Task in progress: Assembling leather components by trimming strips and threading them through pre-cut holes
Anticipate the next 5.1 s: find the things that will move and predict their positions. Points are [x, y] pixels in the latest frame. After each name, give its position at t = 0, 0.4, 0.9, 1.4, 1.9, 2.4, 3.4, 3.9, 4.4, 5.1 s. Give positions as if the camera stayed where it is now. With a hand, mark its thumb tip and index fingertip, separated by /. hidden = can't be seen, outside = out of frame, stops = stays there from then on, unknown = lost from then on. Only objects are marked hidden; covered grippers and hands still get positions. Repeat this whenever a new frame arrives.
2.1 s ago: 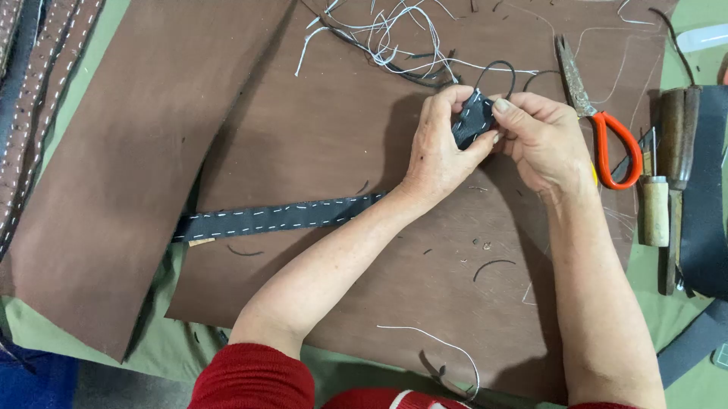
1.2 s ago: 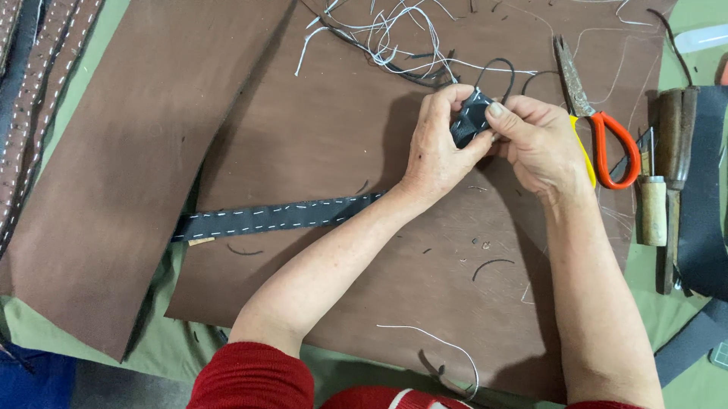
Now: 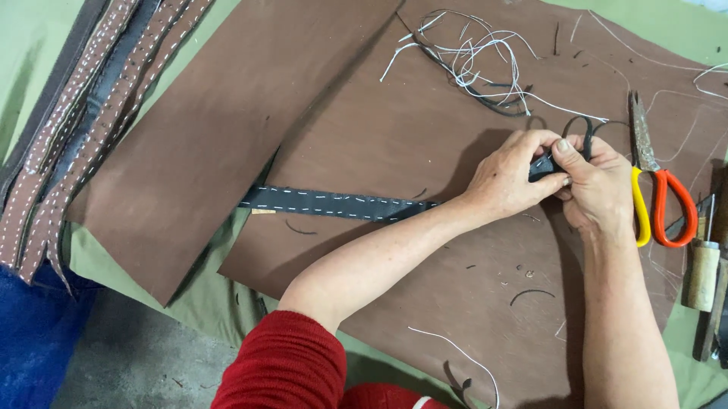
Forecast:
white-stitched leather strap: [384, 209] [384, 210] [384, 209] [384, 209] [390, 210] [406, 209] [402, 208] [404, 206] [405, 200] [394, 194]
thin dark leather trimming: [584, 119] [581, 118] [582, 117] [585, 118] [591, 119] [695, 123] [584, 99] stops
left hand: [562, 182]/[558, 142] [562, 181]/[556, 141] [562, 181]/[557, 142] [563, 181]/[558, 143] [564, 180]/[559, 145] [559, 174]/[563, 151] [557, 183]/[559, 153] [551, 174]/[560, 168] [357, 222]/[353, 233] [314, 249]/[302, 244]
right hand: [558, 142]/[561, 148] [555, 143]/[564, 147] [556, 142]/[563, 149] [556, 141]/[565, 148] [559, 142]/[564, 150] [642, 125]/[647, 135] [583, 137]/[579, 155] [578, 137]/[582, 145] [583, 138]/[581, 143] [577, 137]/[580, 139]

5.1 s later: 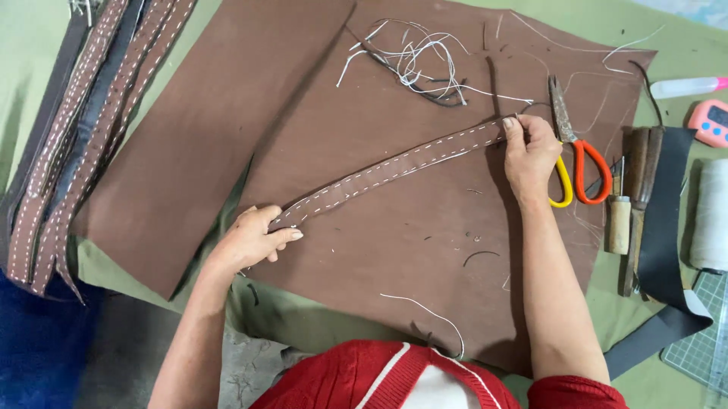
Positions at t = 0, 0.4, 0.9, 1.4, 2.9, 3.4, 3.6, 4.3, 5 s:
white-stitched leather strap: [358, 183] [365, 182] [364, 181] [365, 181] [388, 207] stops
long notched brown leather sheet: [216, 127] [216, 127] [216, 127] [212, 139] [290, 150] [273, 148] [265, 149] stops
scissors with orange and yellow handles: [569, 141] [569, 141] [569, 141] [569, 141] [569, 141] [569, 141] [564, 143] [563, 141] [547, 141]
left hand: [294, 237]/[284, 235] [298, 235]/[288, 225] [302, 207]/[298, 194] [274, 145]/[245, 116] [312, 183]/[336, 183] [285, 181]/[311, 184] [266, 185]/[287, 185] [385, 170]/[388, 177] [385, 131]/[396, 145]
right hand: [510, 120]/[512, 121] [510, 119]/[514, 120] [512, 115]/[515, 116] [511, 119]/[518, 119] [531, 166]/[538, 166] [571, 189]/[585, 168] [558, 193]/[579, 169] [592, 176]/[610, 162] [531, 178]/[551, 151]

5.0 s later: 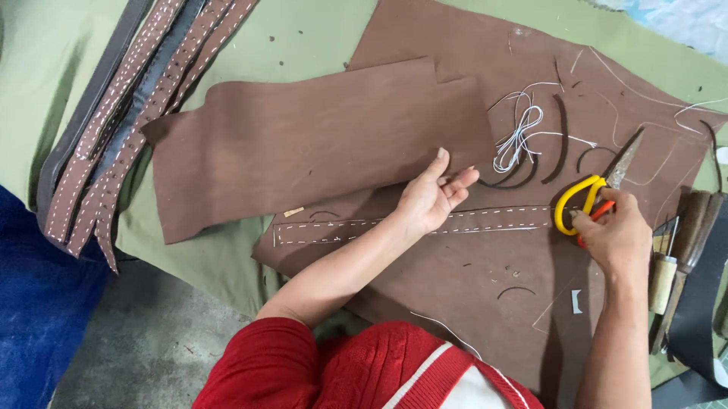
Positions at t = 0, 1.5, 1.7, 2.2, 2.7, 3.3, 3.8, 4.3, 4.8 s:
scissors with orange and yellow handles: [606, 185] [617, 219] [620, 234] [543, 261] [512, 263] [503, 255] [499, 243] stops
left hand: [445, 149]/[451, 164] [494, 278]/[498, 296] [497, 281]/[497, 304] [450, 190]/[455, 196] [470, 171]/[470, 185] [475, 185]/[474, 189] [475, 186]/[473, 196] [488, 185]/[482, 197] [487, 189]/[479, 200]
right hand: [579, 218]/[604, 194] [570, 281]/[610, 236] [555, 291]/[637, 234] [548, 281]/[522, 256] [521, 290]/[495, 257] [511, 269]/[480, 259] [500, 253]/[479, 250] [495, 249]/[478, 263] [489, 252]/[477, 249]

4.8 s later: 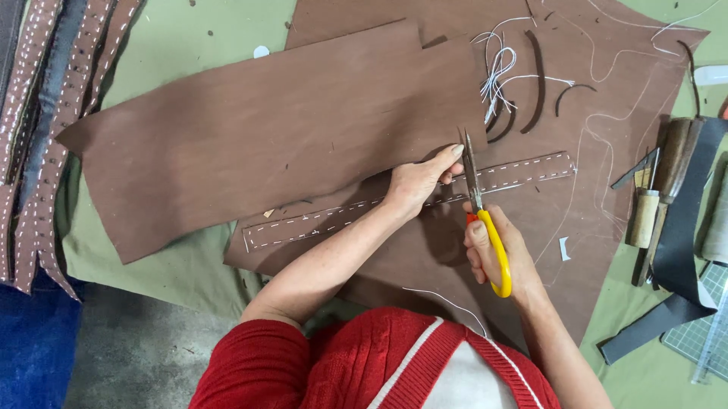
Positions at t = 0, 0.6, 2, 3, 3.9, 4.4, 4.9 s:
scissors with orange and yellow handles: [478, 209] [478, 208] [476, 208] [475, 204] [482, 195] stops
left hand: [463, 149]/[456, 161] [464, 149]/[458, 161] [467, 158]/[465, 173] [466, 157]/[464, 171] [471, 173]/[466, 189] [470, 176]/[466, 195] [471, 178]/[466, 196]
right hand: [472, 216]/[460, 213] [471, 219]/[460, 215] [466, 210]/[458, 224] [473, 205]/[454, 215] [481, 201]/[464, 207] [470, 200]/[463, 216] [475, 192]/[466, 220]

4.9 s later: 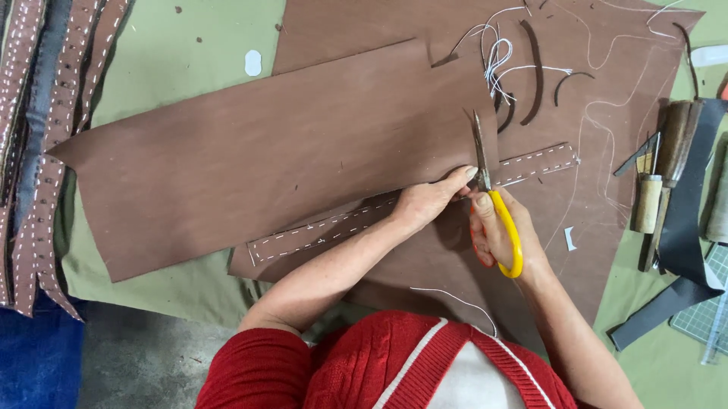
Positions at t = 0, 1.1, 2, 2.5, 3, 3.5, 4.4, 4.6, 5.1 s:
long notched brown leather sheet: [279, 157] [305, 173] [306, 175] [306, 175] [302, 176] [300, 175] [302, 176] stops
scissors with orange and yellow handles: [487, 189] [502, 220] [498, 222] [494, 220] [493, 219] [491, 217] stops
left hand: [473, 173]/[469, 191] [456, 118]/[454, 110] [458, 129]/[433, 116] [459, 140]/[447, 132] [458, 139]/[427, 117] [462, 146]/[447, 128] [461, 151]/[449, 135] [462, 156]/[451, 139] [464, 164]/[452, 147]
right hand: [478, 187]/[470, 216] [498, 240]/[480, 225] [487, 242]/[478, 233] [486, 236]/[483, 233] [486, 242]/[482, 225] [475, 237]/[473, 222] [481, 232]/[481, 209] stops

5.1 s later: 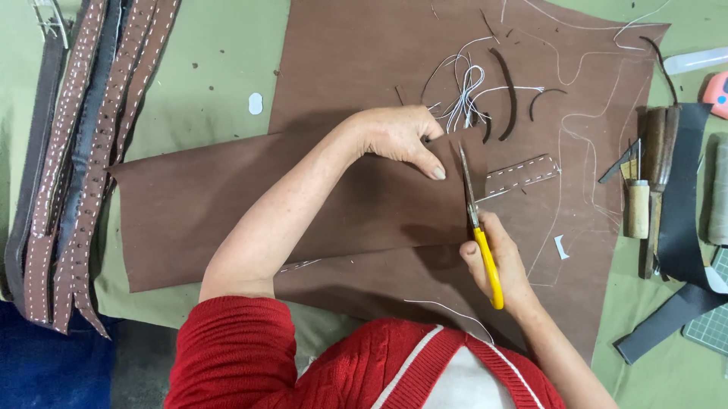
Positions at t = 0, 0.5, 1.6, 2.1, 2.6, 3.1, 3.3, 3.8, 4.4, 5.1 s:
long notched brown leather sheet: [298, 199] [297, 199] [293, 208] [283, 209] [244, 163] [205, 118] [204, 131] [192, 139] [207, 130] [207, 130]
scissors with orange and yellow handles: [475, 222] [476, 220] [475, 217] [486, 215] [502, 218] [496, 221] [496, 214] [504, 227] [605, 191] [610, 191]
short tapered brown leather strip: hidden hidden hidden [440, 163] [440, 163] [440, 163] [440, 163] [440, 163] [445, 174] [544, 168]
left hand: [441, 178]/[432, 164] [444, 179]/[434, 165] [445, 189]/[433, 168] [444, 199]/[439, 186] unknown
right hand: [467, 239]/[467, 221] [461, 236]/[463, 233] [462, 232]/[463, 221] [473, 228]/[470, 221] [499, 232]/[487, 215] [490, 231]/[481, 217] [488, 226]/[480, 214] [489, 236]/[493, 220] [595, 214]/[617, 190] [545, 174]/[544, 159]

